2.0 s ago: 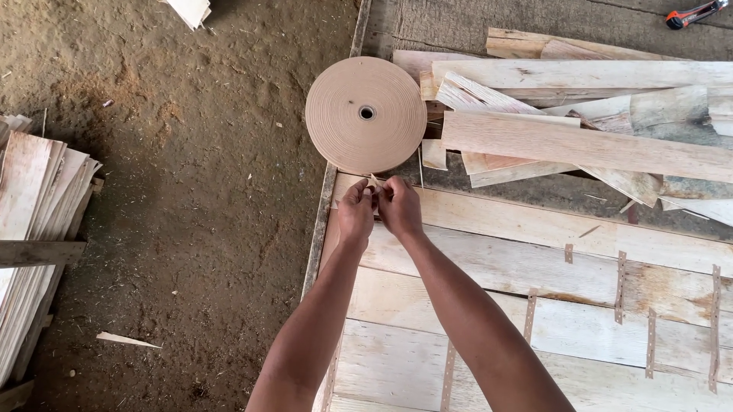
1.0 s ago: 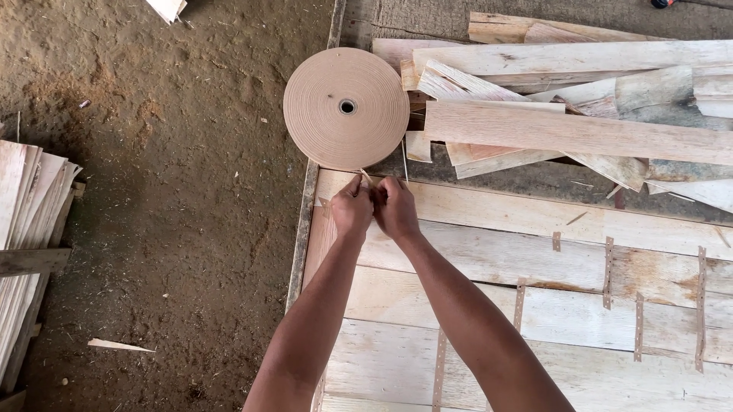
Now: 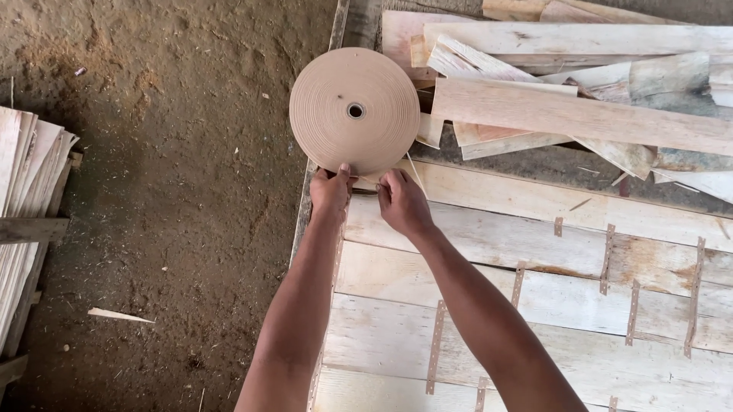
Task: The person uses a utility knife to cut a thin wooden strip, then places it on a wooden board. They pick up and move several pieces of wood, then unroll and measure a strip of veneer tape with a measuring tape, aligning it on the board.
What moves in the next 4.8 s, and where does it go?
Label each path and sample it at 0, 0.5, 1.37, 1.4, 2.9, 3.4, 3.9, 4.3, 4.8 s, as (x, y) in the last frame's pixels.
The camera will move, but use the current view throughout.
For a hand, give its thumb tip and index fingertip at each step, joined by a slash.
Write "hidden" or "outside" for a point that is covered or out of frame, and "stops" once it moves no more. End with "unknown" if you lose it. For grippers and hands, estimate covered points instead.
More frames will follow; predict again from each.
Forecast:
left hand: (342, 164)/(341, 171) (339, 162)/(338, 173) (352, 178)/(353, 178) (354, 178)/(354, 178) (374, 177)/(372, 179) (376, 174)/(375, 179) (373, 179)/(373, 181) stops
right hand: (380, 186)/(385, 189) (396, 196)/(400, 197) (379, 213)/(385, 213) (379, 212)/(386, 213) (377, 217)/(383, 216) (378, 218)/(383, 217) (377, 219)/(383, 217) (387, 214)/(393, 212) (388, 216)/(393, 214)

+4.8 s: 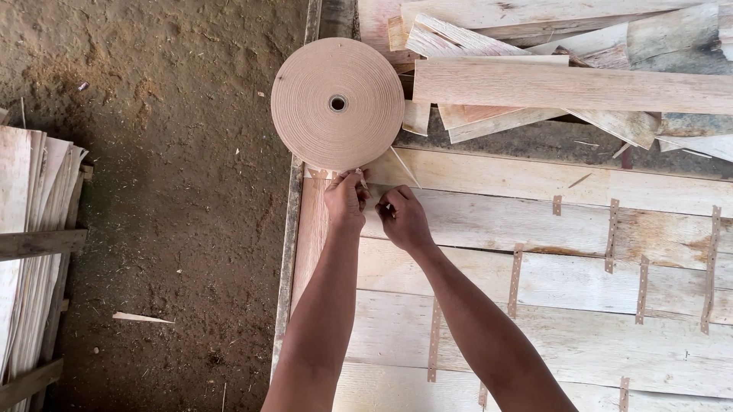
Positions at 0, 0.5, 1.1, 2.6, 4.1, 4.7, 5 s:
crumpled scrap of brown tape: hidden hidden hidden (363, 174) (376, 207) (403, 214) (422, 177)
left hand: (361, 173)/(358, 173) (363, 170)/(363, 172) (362, 170)/(359, 172) (359, 164)/(354, 164) (387, 166)/(384, 166) (397, 176)/(397, 181) (396, 171)/(398, 173)
right hand: (379, 207)/(383, 204) (379, 208)/(384, 206) (380, 208)/(383, 206) (382, 155)/(381, 159) (380, 176)/(384, 184) (391, 183)/(395, 186) (388, 199)/(383, 199)

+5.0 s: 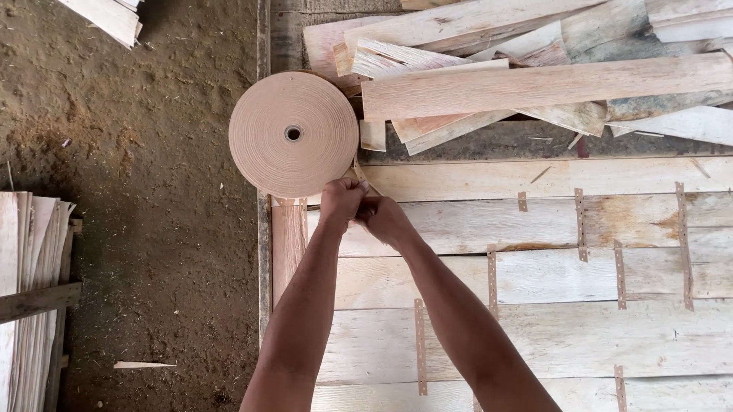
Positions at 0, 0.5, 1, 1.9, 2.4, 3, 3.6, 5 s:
large roll of brown veneer tape: (293, 134) (293, 134) (293, 134) (293, 134) (301, 172) (319, 219) (348, 261) (350, 268)
long strip of perforated brown tape: hidden hidden hidden hidden hidden hidden (480, 406) (587, 342)
crumpled scrap of brown tape: (387, 190) (411, 120) hidden hidden hidden hidden hidden hidden
left hand: (363, 188)/(366, 189) (367, 192)/(370, 194) (371, 198)/(374, 198) (344, 198)/(333, 191) (392, 267)/(387, 269) (414, 348)/(414, 348) (473, 407)/(468, 387) (454, 264)/(449, 265)
right hand: (357, 216)/(353, 217) (422, 93)/(434, 89) (365, 172)/(374, 173) (373, 231)/(378, 238) (395, 310)/(399, 317) (429, 361)/(426, 343) (478, 364)/(477, 365) (461, 271)/(463, 269)

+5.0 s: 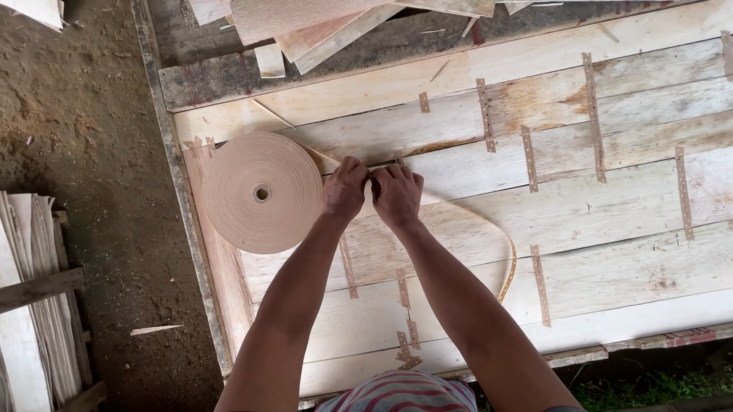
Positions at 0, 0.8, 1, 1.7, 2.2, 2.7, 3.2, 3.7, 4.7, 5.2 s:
long strip of perforated brown tape: (495, 227) (486, 222) (491, 227) (481, 267) (478, 287) (497, 296) (615, 299) outside outside outside
left hand: (367, 176)/(363, 179) (364, 189)/(365, 186) (378, 226)/(394, 207) (299, 239)/(276, 236) (243, 249)/(229, 245) (448, 312)/(440, 314) (617, 294)/(621, 280) outside outside outside
right hand: (375, 182)/(376, 179) (392, 184)/(391, 184) (405, 194)/(404, 192) (384, 263)/(379, 261) (403, 291)/(397, 287) (439, 307)/(446, 290) (637, 305)/(632, 290) outside outside outside

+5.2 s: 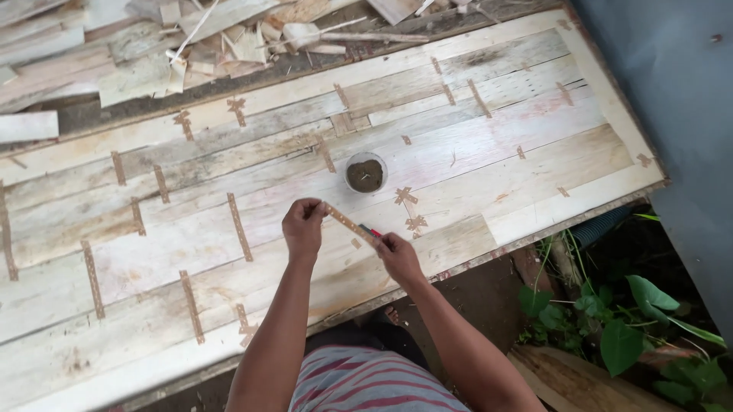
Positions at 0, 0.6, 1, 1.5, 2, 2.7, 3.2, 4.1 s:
long strip of perforated brown tape: (360, 231) (382, 181) (386, 180) (388, 180) (401, 190) (399, 129) (381, 147) (381, 148)
small plastic cup with dark sponge: (365, 174) (365, 174) (365, 174) (368, 174) (366, 171) (369, 199) stops
left hand: (323, 204)/(320, 203) (346, 142)/(343, 128) (379, 178)/(380, 161) (387, 186)/(378, 162) (383, 187)/(376, 161) (362, 157)/(359, 135) (364, 131)/(363, 115) (374, 123)/(371, 115)
right hand: (375, 244)/(374, 248) (386, 188)/(386, 194) (389, 183)/(391, 191) (391, 181)/(392, 189) (411, 196)/(412, 204) (401, 124)/(399, 129) (383, 147)/(382, 152) (384, 152)/(383, 158)

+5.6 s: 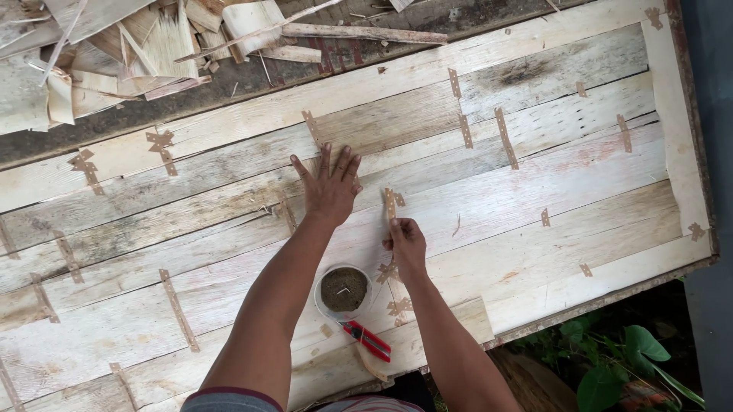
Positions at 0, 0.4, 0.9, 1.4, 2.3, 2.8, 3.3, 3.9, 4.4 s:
long strip of perforated brown tape: (392, 220) (397, 232) (378, 276) (363, 314) (368, 307) (369, 306) (379, 315) (348, 256) (314, 208)
left hand: (358, 184)/(357, 157) (368, 203)/(361, 177) (366, 238)/(366, 231) (347, 291)/(347, 284) (326, 263)/(313, 239) (367, 326)/(366, 284) (370, 331)/(366, 284) (318, 257)/(319, 242) (281, 199)/(286, 173)
right hand: (393, 219)/(390, 225) (398, 234)/(394, 236) (382, 276)/(376, 276) (364, 318)/(363, 310) (371, 311)/(368, 318) (371, 306)/(371, 313) (385, 323)/(383, 334) (353, 256)/(346, 264) (314, 209)/(314, 217)

